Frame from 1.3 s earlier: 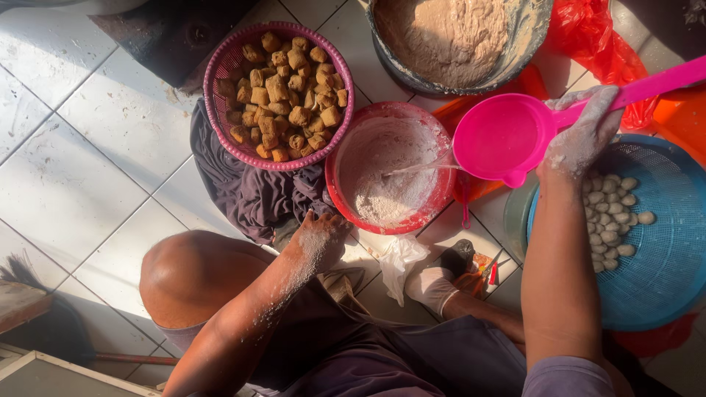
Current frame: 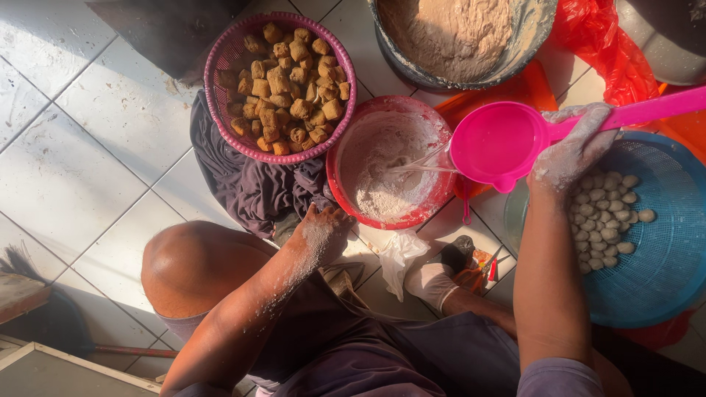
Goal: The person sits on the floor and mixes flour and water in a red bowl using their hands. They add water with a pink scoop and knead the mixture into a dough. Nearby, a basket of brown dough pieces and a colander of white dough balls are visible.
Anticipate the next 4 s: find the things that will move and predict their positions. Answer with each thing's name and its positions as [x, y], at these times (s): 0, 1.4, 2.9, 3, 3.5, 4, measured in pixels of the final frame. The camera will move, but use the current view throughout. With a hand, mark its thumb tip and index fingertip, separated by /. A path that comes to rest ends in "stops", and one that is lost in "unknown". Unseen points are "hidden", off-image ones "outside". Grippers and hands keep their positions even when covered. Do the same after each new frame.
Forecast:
pink long-handled scoop: [516, 141] [468, 244] [468, 263] stops
red mixing bowl: [392, 162] [392, 162] [422, 167] [423, 166] [399, 192] [406, 194]
crumbly flour dough mixture: [392, 171] [392, 171] [419, 174] [422, 176] [394, 201] [401, 199]
left hand: [340, 243]/[351, 215] [343, 242]/[350, 209] [352, 196]/[346, 191] [351, 192]/[345, 188] [338, 181]/[327, 185] [343, 192]/[330, 184]
right hand: [604, 106]/[588, 106] [519, 272]/[511, 255] [465, 205]/[475, 194] [472, 202]/[488, 192] [447, 229]/[457, 224] [448, 236]/[459, 229]

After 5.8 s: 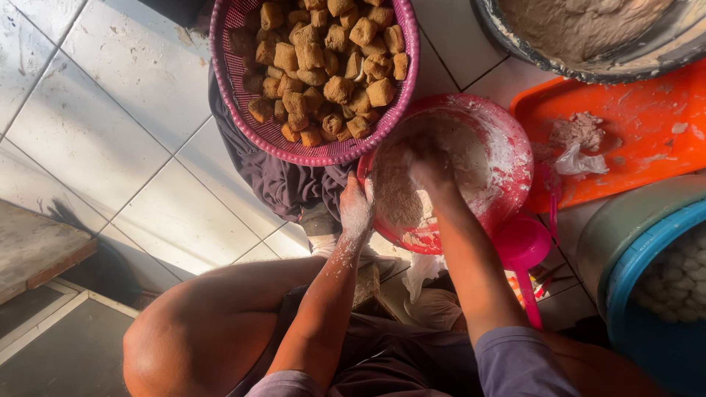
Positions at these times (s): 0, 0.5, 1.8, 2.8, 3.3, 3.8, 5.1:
red mixing bowl: [446, 173] [444, 165] [450, 171] [451, 175] [453, 168] [456, 167] [451, 158]
crumbly flour dough mixture: [436, 176] [432, 163] [439, 166] [431, 175] [444, 172] [438, 168] [442, 155]
left hand: [368, 179]/[357, 173] [365, 180]/[354, 175] [372, 182]/[354, 172] [375, 166]/[373, 162] [374, 167]/[363, 160] [374, 165]/[367, 167] [372, 158]/[366, 159]
right hand: [413, 149]/[409, 147] [416, 178]/[420, 153] [408, 217]/[409, 207] [483, 148]/[482, 144] [398, 189]/[411, 160] [415, 163]/[414, 149] [405, 160]/[410, 139]

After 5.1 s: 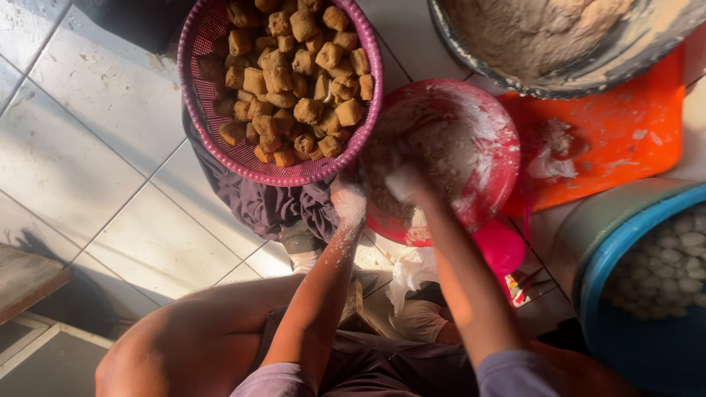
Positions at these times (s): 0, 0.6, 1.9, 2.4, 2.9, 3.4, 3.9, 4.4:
crumbly flour dough mixture: [428, 160] [416, 181] [417, 167] [429, 167] [418, 163] [417, 172] [419, 175] [422, 159]
left hand: [359, 166]/[354, 167] [363, 160]/[355, 160] [350, 159]/[345, 157] [351, 152]/[348, 154] [356, 149]/[353, 156] [355, 152]/[354, 155] [361, 154]/[353, 150] [350, 190]/[338, 188]
right hand: [392, 166]/[396, 146] [424, 119]/[426, 111] [470, 156]/[471, 150] [373, 151]/[398, 134] [409, 191]/[405, 167] [436, 171]/[421, 143] [443, 175]/[433, 157] [402, 201]/[406, 178]

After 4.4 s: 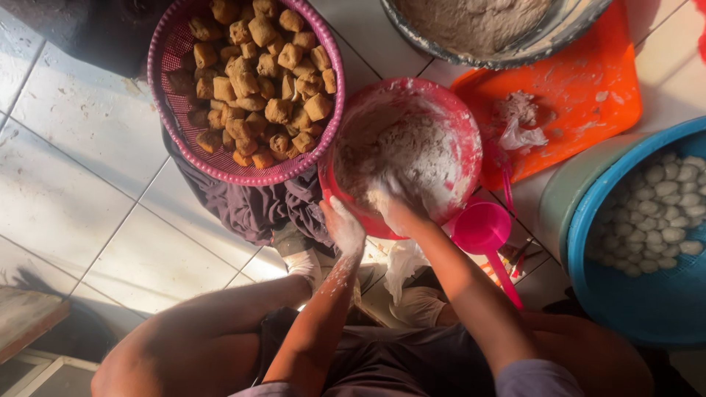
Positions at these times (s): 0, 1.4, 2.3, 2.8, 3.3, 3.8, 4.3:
pink long-handled scoop: [483, 234] [483, 234] [488, 222] [499, 221] [506, 199] [501, 196] [509, 199]
crumbly flour dough mixture: [399, 158] [395, 180] [396, 170] stops
left hand: [333, 197]/[323, 197] [327, 198]/[330, 200] [335, 206]/[338, 204] [336, 199]/[340, 199] [337, 198]/[341, 199] [336, 204]/[339, 204] [336, 205]/[338, 204]
right hand: [386, 201]/[387, 178] [433, 199]/[416, 187] [505, 234]/[518, 245] [503, 241]/[513, 243] [512, 219]/[520, 228] [509, 214]/[516, 225] [507, 220]/[513, 228]

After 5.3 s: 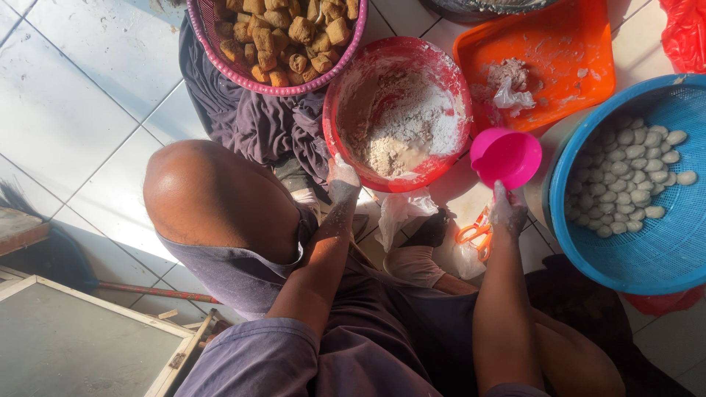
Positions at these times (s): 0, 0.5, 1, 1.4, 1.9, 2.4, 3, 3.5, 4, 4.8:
pink long-handled scoop: [506, 160] [479, 188] stops
red mixing bowl: [397, 115] [399, 113] [398, 118] [410, 116] [413, 129] [414, 141] [411, 141] stops
left hand: [337, 154]/[339, 159] [333, 139]/[333, 147] [330, 117]/[326, 128] [332, 116]/[328, 125] [338, 121]/[331, 129] [342, 120]/[329, 119] stops
right hand: [500, 179]/[496, 188] [480, 206]/[482, 218] [402, 164]/[419, 129] [395, 147]/[414, 115] [364, 133]/[373, 102] [383, 110]/[395, 92] [413, 167]/[388, 137] [404, 134]/[415, 107] [415, 130]/[416, 119] [392, 163]/[374, 134]

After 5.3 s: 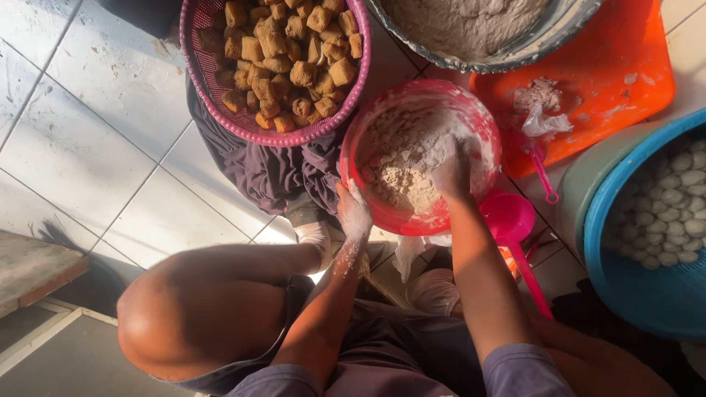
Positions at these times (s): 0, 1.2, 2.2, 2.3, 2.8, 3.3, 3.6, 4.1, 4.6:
red mixing bowl: [420, 157] [424, 157] [424, 164] [424, 166] [424, 166] [424, 166] [424, 166] [432, 174] [427, 169]
left hand: [353, 182]/[346, 185] [361, 159]/[344, 159] [349, 169]/[344, 169] [336, 164]/[323, 160] [316, 189]/[300, 157] [346, 158]/[330, 146] [355, 171]/[338, 159] stops
right hand: [424, 160]/[442, 139] [383, 174]/[379, 151] [431, 190]/[435, 166] [435, 185]/[439, 165] [425, 186]/[429, 172] [541, 182]/[532, 188] [523, 201]/[510, 198] [522, 162]/[512, 189] [476, 175]/[479, 170]

